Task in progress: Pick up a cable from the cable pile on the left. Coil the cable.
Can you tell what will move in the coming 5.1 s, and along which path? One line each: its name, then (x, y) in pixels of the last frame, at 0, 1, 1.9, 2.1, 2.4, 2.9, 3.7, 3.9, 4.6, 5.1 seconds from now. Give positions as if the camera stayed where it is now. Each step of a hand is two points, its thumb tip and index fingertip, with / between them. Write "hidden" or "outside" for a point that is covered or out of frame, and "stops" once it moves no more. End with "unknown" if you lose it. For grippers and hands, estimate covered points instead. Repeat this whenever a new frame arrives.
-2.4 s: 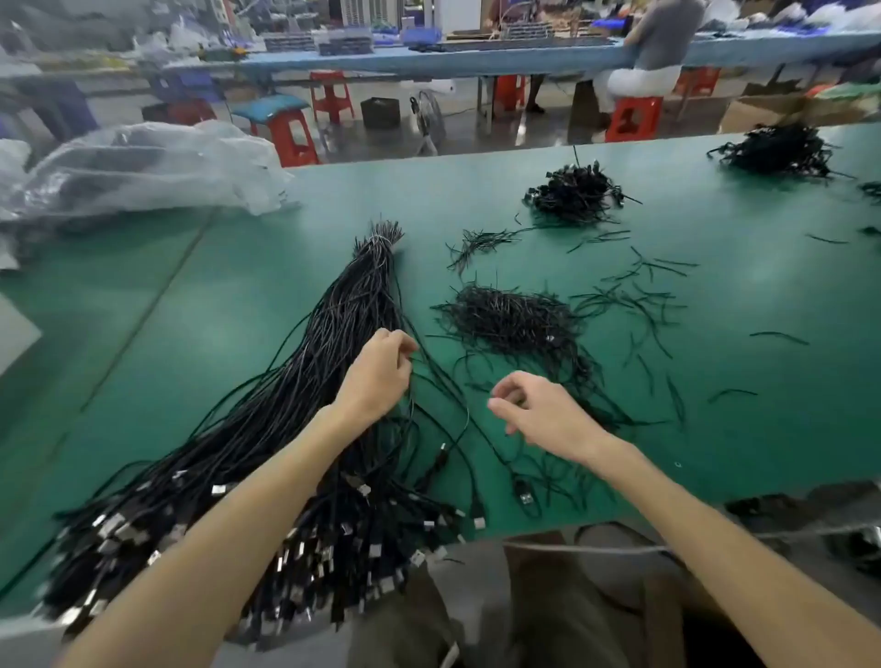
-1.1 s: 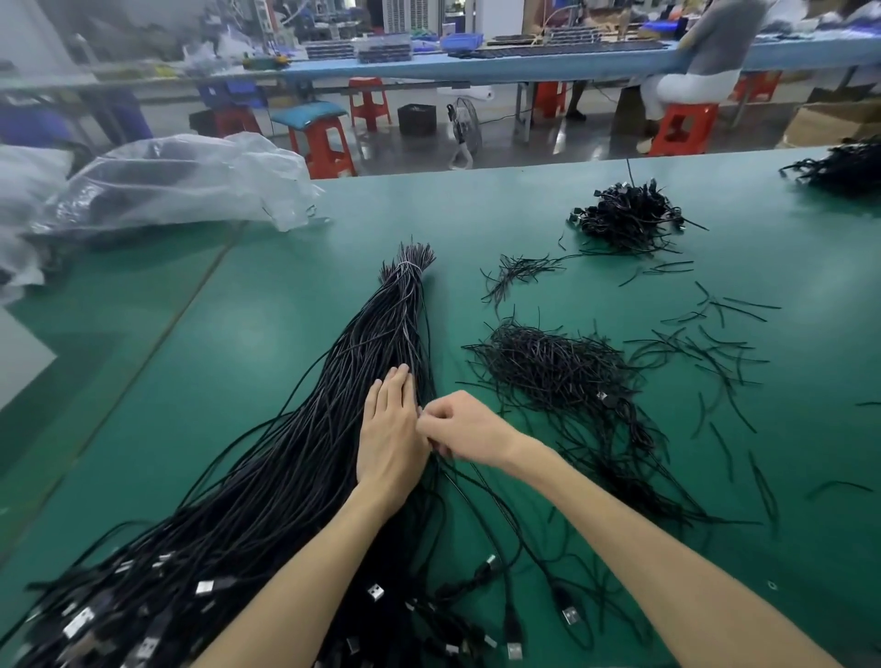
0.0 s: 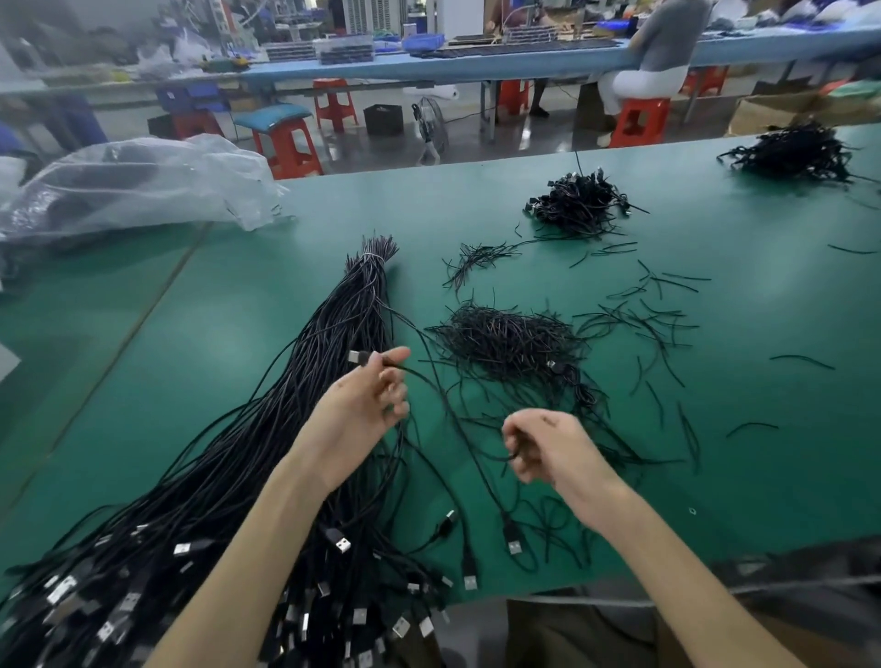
black USB cable: (447, 399) (480, 448) (450, 452) (436, 432) (423, 429) (435, 452) (430, 427) (445, 422) (453, 450) (422, 389)
left hand: (382, 357)/(407, 359) (474, 456)/(490, 462) (454, 455)/(437, 499) (441, 440)/(442, 465) (418, 400)/(456, 400) (438, 459)/(444, 491) (418, 382)/(434, 403) (440, 395)/(468, 419) (458, 460)/(440, 470) (415, 393)/(422, 427)
right hand: (510, 427)/(505, 439) (481, 427)/(503, 461) (464, 436)/(508, 473) (454, 412)/(461, 451) (434, 436)/(434, 472) (451, 405)/(482, 435) (440, 453)/(439, 419) (440, 443)/(437, 407) (481, 446)/(457, 451) (523, 324)/(536, 326)

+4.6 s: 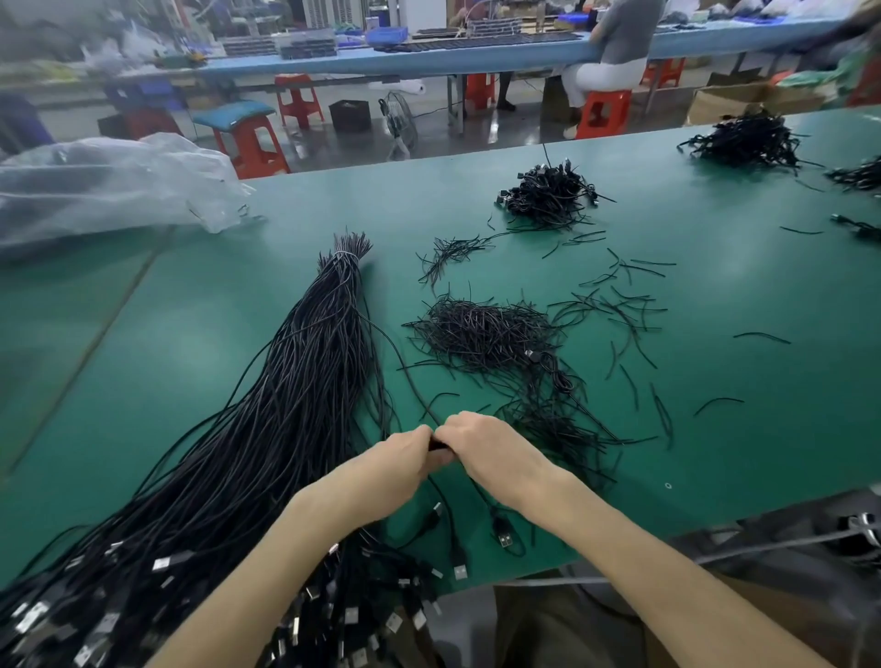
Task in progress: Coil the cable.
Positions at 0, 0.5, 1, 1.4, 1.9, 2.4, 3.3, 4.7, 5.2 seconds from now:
black USB cable: (436, 443) (401, 382) (396, 382) (427, 384) (437, 409) (455, 415) (453, 413) (455, 416) (454, 423)
black twist tie: hidden hidden (509, 337) (443, 399) (440, 426) (441, 425) (447, 426) (452, 429) (456, 422)
left hand: (441, 453)/(424, 464) (395, 389)/(404, 423) (391, 389)/(403, 422) (424, 391)/(423, 417) (429, 402)/(425, 437) (437, 411)/(426, 438) (435, 410)/(426, 443) (435, 418)/(436, 440) (425, 440)/(449, 383)
right hand: (464, 438)/(441, 444) (499, 316)/(512, 317) (512, 331)/(518, 345) (446, 401)/(457, 409) (443, 431)/(453, 432) (433, 433)/(426, 387) (448, 431)/(452, 419) (455, 431)/(449, 442) (465, 422)/(463, 430)

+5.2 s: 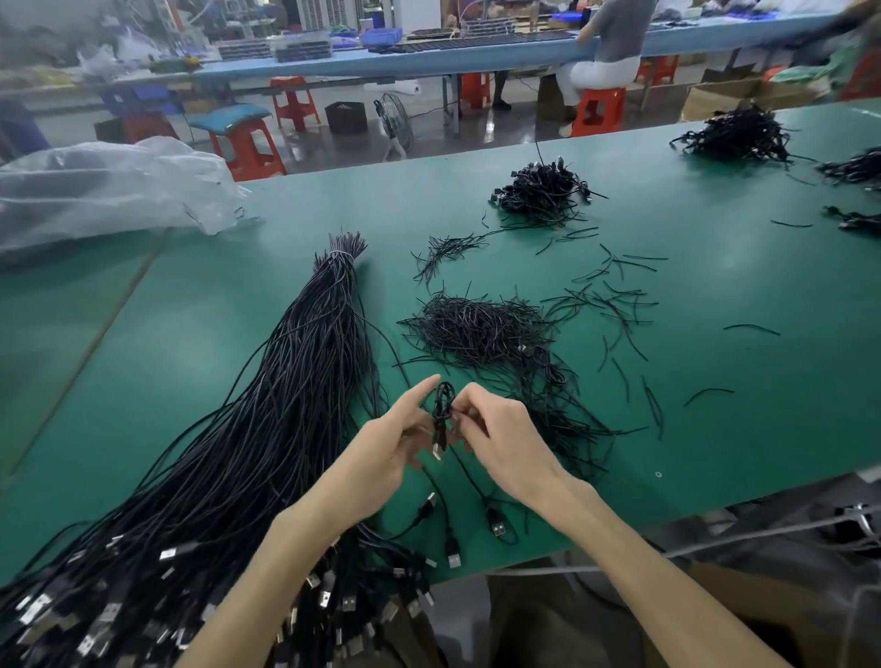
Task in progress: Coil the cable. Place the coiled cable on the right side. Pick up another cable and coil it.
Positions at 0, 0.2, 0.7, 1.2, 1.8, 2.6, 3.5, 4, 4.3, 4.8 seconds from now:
black USB cable: (443, 413) (434, 411) (438, 390) (411, 438) (592, 350) (607, 368) stops
black USB cable: (461, 464) (461, 464) (461, 464) (461, 464) (461, 464) (412, 432) (411, 454) (447, 473) (402, 478) (378, 431)
black twist tie: (449, 415) (443, 412) (445, 390) hidden hidden hidden hidden hidden hidden hidden
left hand: (419, 433)/(441, 377) (437, 417)/(428, 402) (422, 363)/(429, 400) (440, 385)/(418, 436) (351, 408)/(321, 396) (397, 419)/(399, 410) (422, 358)/(427, 389) (475, 471)/(443, 522) (420, 501)/(432, 530) (390, 366)/(437, 373)
right hand: (458, 415)/(455, 422) (443, 414)/(448, 419) (457, 392)/(460, 398) (435, 416)/(445, 423) (605, 345)/(603, 350) (428, 440)/(444, 446) (418, 464)/(416, 479) (441, 467)/(414, 463) (442, 454)/(470, 457) (405, 425)/(414, 464)

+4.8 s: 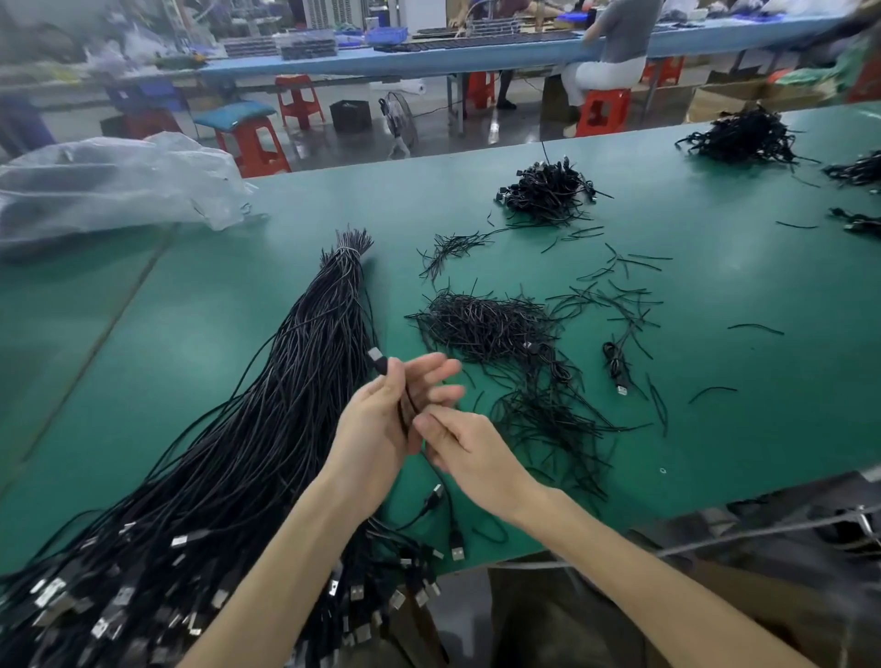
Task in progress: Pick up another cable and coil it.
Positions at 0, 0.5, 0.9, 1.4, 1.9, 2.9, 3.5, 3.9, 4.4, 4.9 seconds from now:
black USB cable: (406, 409) (410, 395) (410, 393) (410, 391) (404, 400) (414, 418) (432, 445) (407, 401) (390, 399) (418, 391)
black twist tie: hidden hidden hidden hidden hidden hidden hidden hidden (482, 355) (437, 400)
left hand: (401, 358)/(446, 366) (417, 395)/(436, 396) (396, 331)/(412, 367) (412, 360)/(443, 363) (390, 352)/(407, 377) (415, 408)/(431, 440) (426, 436)/(426, 447) (391, 414)/(384, 435) (383, 402)/(389, 438) (408, 400)/(411, 421)
right hand: (415, 417)/(424, 456) (433, 382)/(446, 413) (425, 420)/(451, 445) (422, 372)/(425, 409) (404, 383)/(420, 427) (405, 443)/(426, 448) (476, 449)/(448, 444) (439, 385)/(443, 342) (483, 351)/(491, 355) (445, 398)/(451, 400)

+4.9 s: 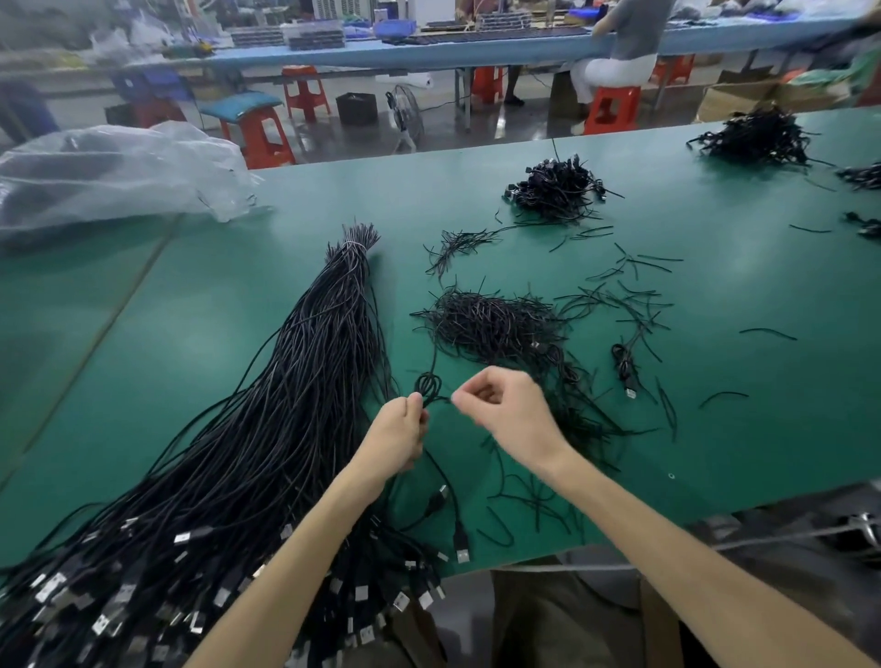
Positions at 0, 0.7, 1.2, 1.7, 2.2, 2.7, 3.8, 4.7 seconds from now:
black USB cable: (427, 390) (460, 395) (466, 411) (460, 410) (459, 406) (440, 409) (480, 380) (618, 365)
black twist tie: (445, 399) (454, 414) (441, 425) (442, 423) (458, 404) hidden hidden hidden
left hand: (414, 399)/(418, 420) (438, 392)/(439, 424) (441, 402)/(470, 427) (424, 401)/(430, 443) (443, 433)/(451, 399) (448, 358)/(435, 379) (434, 381)/(432, 421) (384, 409)/(373, 428)
right hand: (454, 397)/(459, 400) (455, 419)/(466, 406) (434, 434)/(434, 408) (449, 422)/(447, 429) (463, 404)/(470, 418) (447, 396)/(460, 403) (490, 372)/(491, 385) (629, 349)/(639, 363)

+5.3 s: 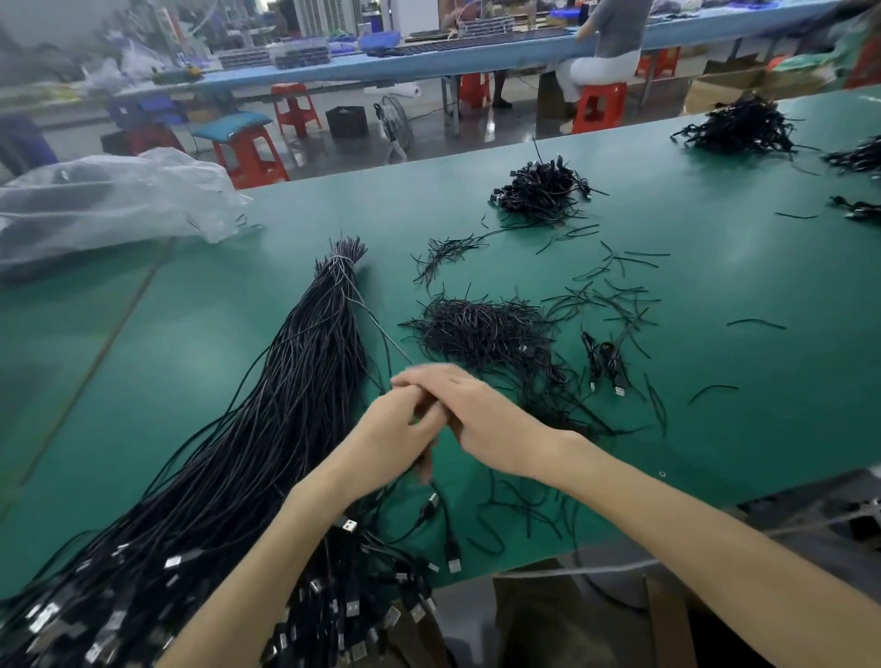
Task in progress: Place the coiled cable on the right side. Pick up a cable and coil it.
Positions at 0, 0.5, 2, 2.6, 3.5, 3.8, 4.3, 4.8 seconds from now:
black USB cable: (406, 375) (425, 384) (437, 438) (415, 420) (402, 419) (430, 424) (420, 460) (411, 431)
left hand: (443, 403)/(435, 434) (364, 365)/(384, 345) (441, 429)/(430, 486) (395, 375)/(389, 443) (385, 391)/(421, 429) (411, 414)/(431, 430) (430, 476)/(426, 480) (400, 439)/(385, 473)
right hand: (462, 417)/(399, 383) (467, 435)/(460, 448) (455, 406)/(496, 445) (417, 430)/(455, 460) (393, 448)/(399, 389) (422, 450)/(412, 405) (461, 452)/(431, 455) (423, 432)/(416, 402)

